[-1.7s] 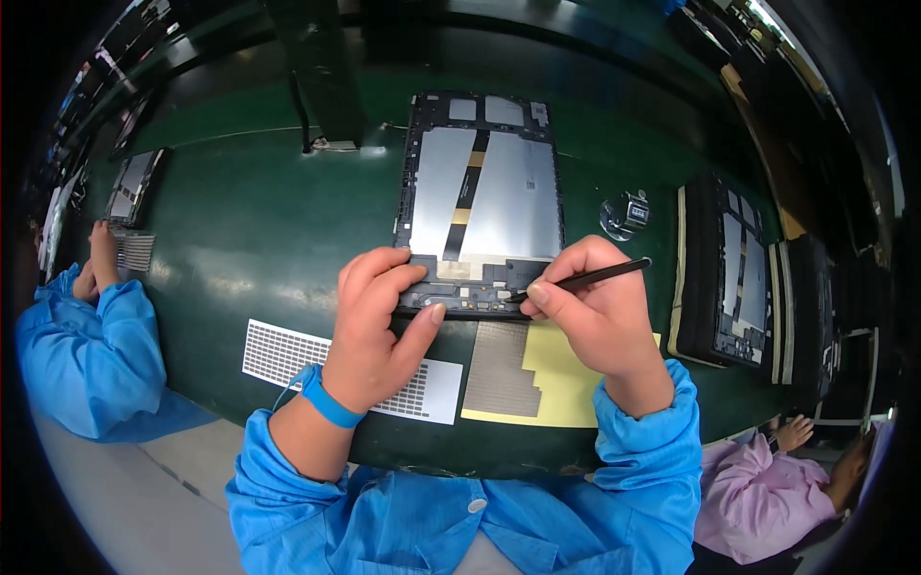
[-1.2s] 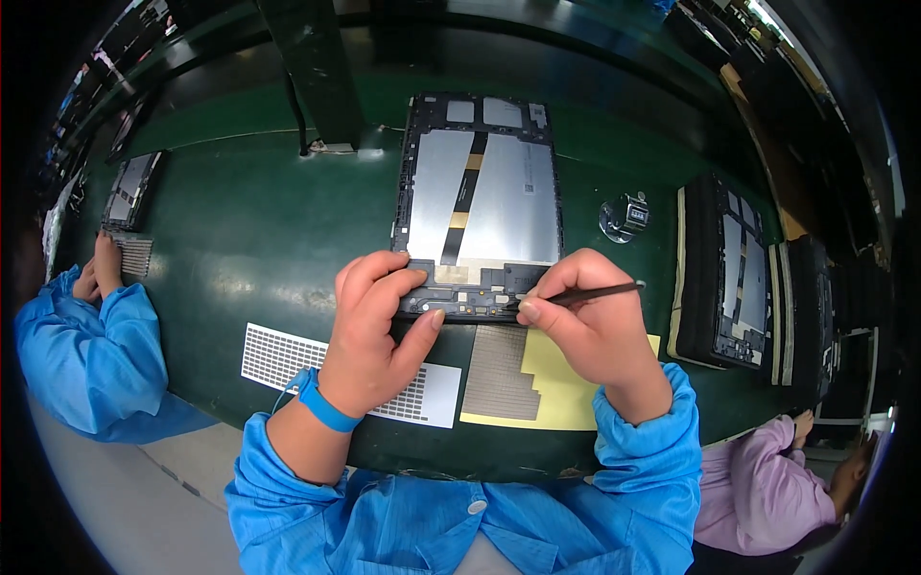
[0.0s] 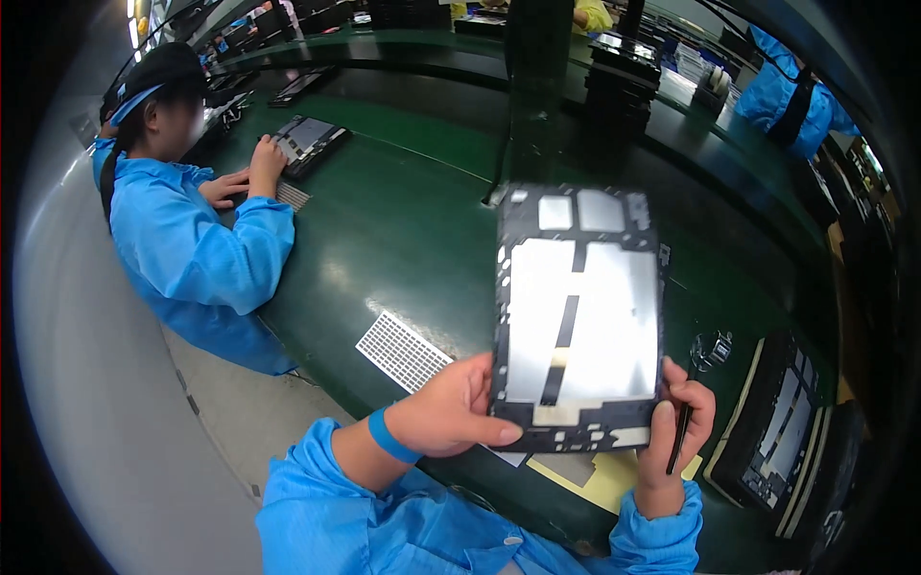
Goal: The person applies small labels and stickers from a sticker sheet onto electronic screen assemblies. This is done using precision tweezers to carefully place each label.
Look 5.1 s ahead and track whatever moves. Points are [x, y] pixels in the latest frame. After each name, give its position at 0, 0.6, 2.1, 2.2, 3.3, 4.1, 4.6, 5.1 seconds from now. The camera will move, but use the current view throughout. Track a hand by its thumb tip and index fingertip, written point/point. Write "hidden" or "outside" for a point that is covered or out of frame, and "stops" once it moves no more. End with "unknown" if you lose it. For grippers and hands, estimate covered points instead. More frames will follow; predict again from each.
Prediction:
black precision tweezers: [679, 431] hidden [636, 467] [643, 464] [620, 370] [646, 467] [634, 467] [646, 382]
black and silver screen assembly: [578, 316] [404, 234] [416, 211] stops
left hand: [519, 435]/[544, 360] [418, 268]/[416, 245] [546, 471]/[572, 447] [546, 472]/[571, 447] [538, 390]/[550, 372] [534, 429]/[559, 365] [532, 440]/[557, 364] [538, 425]/[562, 367]
right hand: [661, 407]/[677, 388] [660, 377]/[670, 362] [606, 467]/[619, 461] [615, 463]/[629, 458] [587, 369]/[601, 363] [616, 465]/[629, 461] [606, 465]/[619, 460] [611, 382]/[625, 377]

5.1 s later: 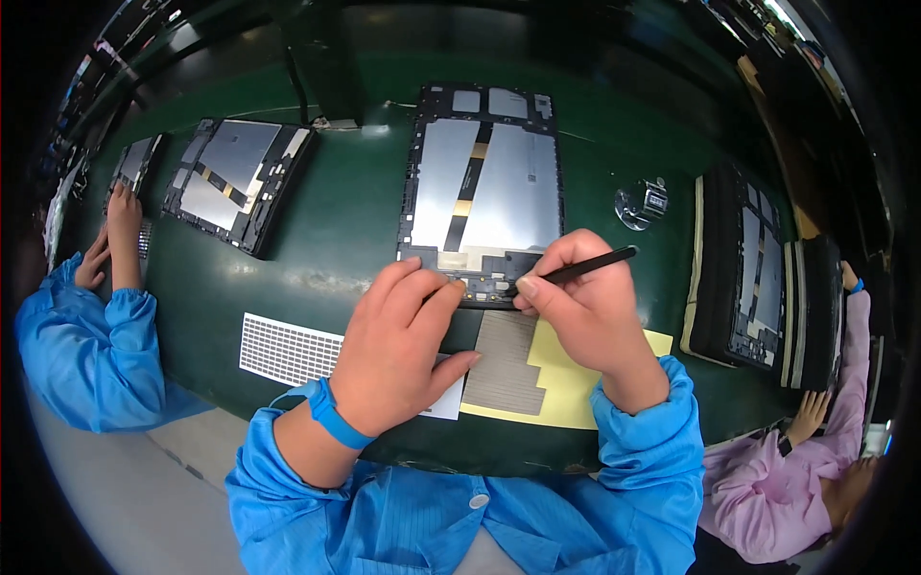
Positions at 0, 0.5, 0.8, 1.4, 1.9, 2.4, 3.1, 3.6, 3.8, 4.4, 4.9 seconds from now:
black precision tweezers: [571, 272] [567, 294] [606, 329] [491, 404] [503, 401] [560, 284] [550, 289] [569, 277] [619, 238] [582, 242] [596, 238]
black and silver screen assembly: [484, 190] [484, 190] [484, 190] [484, 190] [484, 190] [484, 190] [484, 190] [484, 190] [484, 190] [485, 196] [469, 215]
left hand: [462, 361]/[457, 287] [459, 369]/[459, 291] [450, 358]/[458, 283] [444, 360]/[464, 286] [445, 356]/[466, 282] [443, 360]/[462, 290] [441, 359]/[458, 290] [442, 353]/[461, 285] [437, 356]/[449, 288] [398, 273]/[379, 235] [413, 315]/[425, 252]
right hand: [525, 286]/[542, 273] [520, 303]/[535, 292] [550, 341]/[577, 327] [451, 416]/[462, 406] [459, 415]/[468, 406] [514, 297]/[531, 284] [504, 303]/[514, 293] [523, 283]/[538, 270] [587, 226]/[587, 215] [546, 229]/[562, 214] [552, 236]/[576, 212]

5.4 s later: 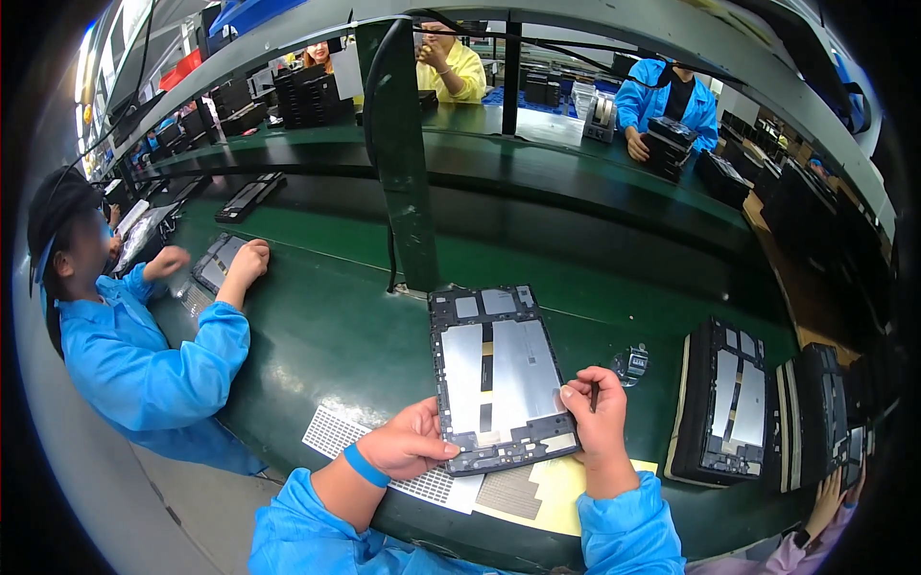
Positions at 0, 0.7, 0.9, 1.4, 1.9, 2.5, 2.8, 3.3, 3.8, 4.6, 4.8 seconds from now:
black precision tweezers: [594, 394] [593, 395] [594, 394] [587, 396] [576, 404] hidden hidden hidden hidden [657, 417] [657, 371]
black and silver screen assembly: [499, 377] [495, 377] [490, 381] [368, 359] [328, 320] stops
black and silver screen assembly: [735, 400] [735, 400] [735, 400] [735, 400] [735, 400] [735, 400] [716, 401] [720, 403] [750, 365] [542, 341] [544, 347]
left hand: [458, 451]/[475, 401] [460, 455]/[476, 399] [460, 459]/[476, 403] [370, 430]/[370, 382] [339, 356]/[336, 365] [336, 366]/[326, 367] [593, 514]/[600, 468] [704, 445]/[688, 421] [694, 449]/[681, 380] [484, 384]/[479, 354] [484, 391]/[479, 359]
right hand: [561, 392]/[580, 375] [563, 390]/[576, 376] [573, 380]/[578, 374] [567, 378]/[566, 376] [551, 387]/[556, 384] [674, 474]/[689, 469] [766, 453]/[764, 450] [741, 455]/[748, 445] [748, 464]/[765, 437] [624, 405]/[645, 380] [631, 384]/[647, 358]

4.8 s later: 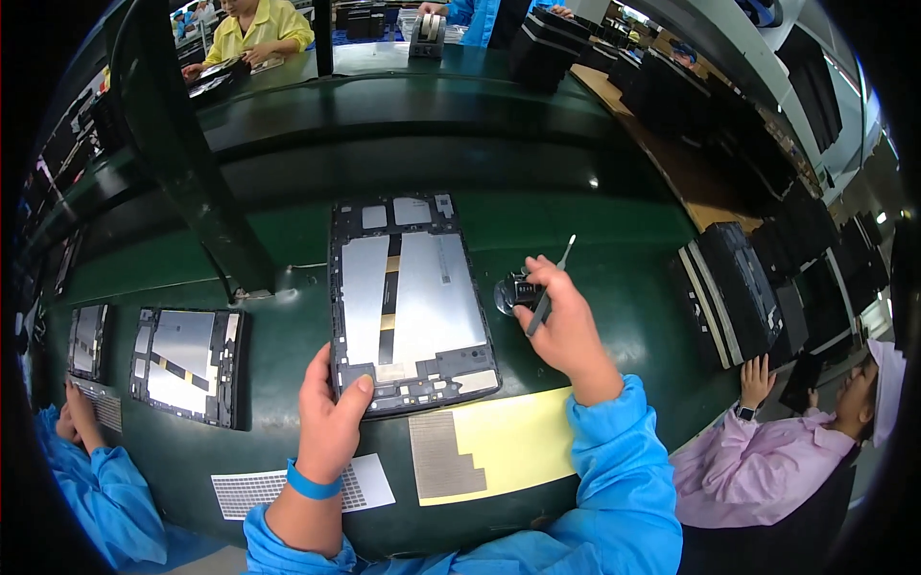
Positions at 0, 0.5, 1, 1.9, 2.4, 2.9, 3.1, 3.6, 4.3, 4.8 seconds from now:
black precision tweezers: [550, 287] [540, 288] [545, 294] [522, 426] [527, 438] [527, 434] [533, 432] [471, 349] [481, 376] [532, 436]
left hand: [365, 378]/[347, 340] [362, 375]/[341, 336] [369, 376]/[345, 337] [455, 494]/[440, 473] [450, 494]/[441, 474] [452, 493]/[440, 469] [449, 498]/[441, 477] [405, 417]/[393, 420] [411, 426]/[411, 403] [430, 475]/[400, 392]
right hand: [525, 308]/[534, 277] [515, 307]/[522, 271] [520, 305]/[530, 273] [495, 440]/[505, 426] [500, 454]/[511, 443] [501, 450]/[512, 439] [516, 441]/[525, 430] [431, 367]/[446, 352] [434, 398]/[448, 384] [508, 446]/[518, 436]

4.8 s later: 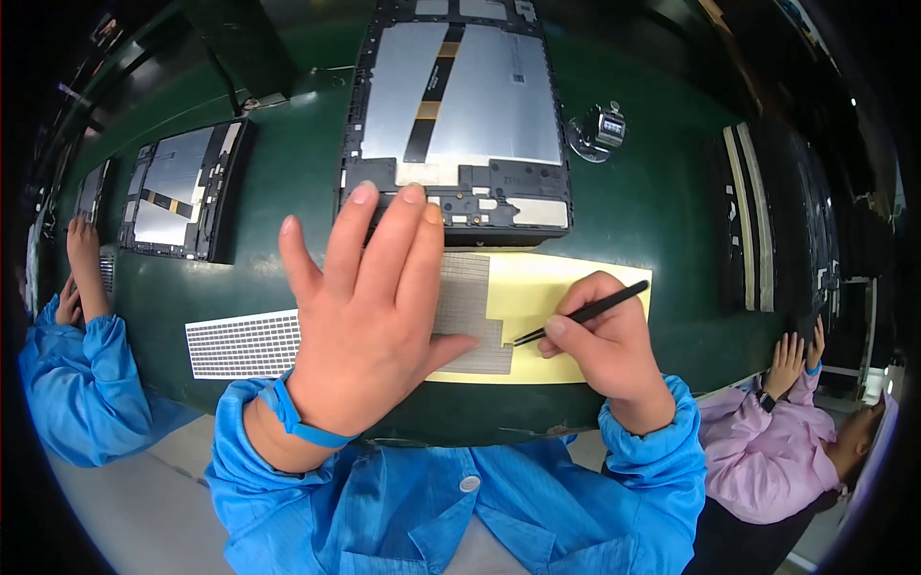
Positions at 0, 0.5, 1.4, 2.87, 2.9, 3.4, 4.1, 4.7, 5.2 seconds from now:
black precision tweezers: [580, 315] [583, 310] [588, 175] [445, 301] [443, 302] [437, 308] [574, 181] [568, 196] [576, 213]
left hand: [446, 339]/[431, 216] [439, 349]/[432, 215] [444, 295]/[439, 212] [359, 357]/[360, 323] [359, 357]/[361, 325] [356, 357]/[363, 327] [372, 325]/[349, 258] [418, 274]/[388, 185] [410, 274]/[388, 188]
right hand: [549, 321]/[563, 311] [550, 321]/[564, 310] [534, 193]/[556, 181] [402, 319]/[416, 306] [402, 320]/[415, 307] [398, 327]/[408, 316] [520, 195]/[541, 184] [509, 211]/[531, 200] [502, 235]/[524, 218]

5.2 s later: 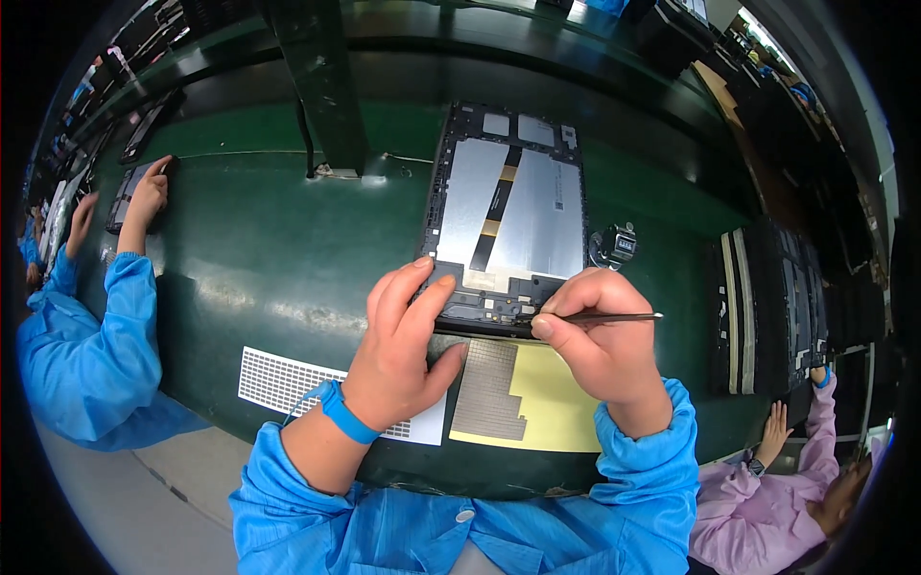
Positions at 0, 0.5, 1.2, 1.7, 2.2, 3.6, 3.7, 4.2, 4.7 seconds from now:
black precision tweezers: [590, 318] [661, 308] [659, 347] [640, 381] [610, 375] [578, 393] [582, 391] [554, 281] [546, 282]
black and silver screen assembly: [509, 213] [510, 215] [499, 210] [250, 253] [243, 229] [258, 227] stops
left hand: [451, 349]/[450, 281] [437, 295]/[417, 247] [451, 415]/[440, 307] [288, 344]/[278, 281] [264, 253]/[281, 261] [484, 420]/[503, 391] [479, 417]/[497, 393] [450, 351]/[460, 315] unknown
right hand: [534, 329]/[551, 318] [632, 270]/[626, 257] [624, 338]/[646, 313] [611, 369]/[609, 355] [601, 365]/[582, 362] [550, 400]/[562, 394] [556, 396]/[568, 387] [513, 288]/[528, 281] [502, 294]/[518, 287]

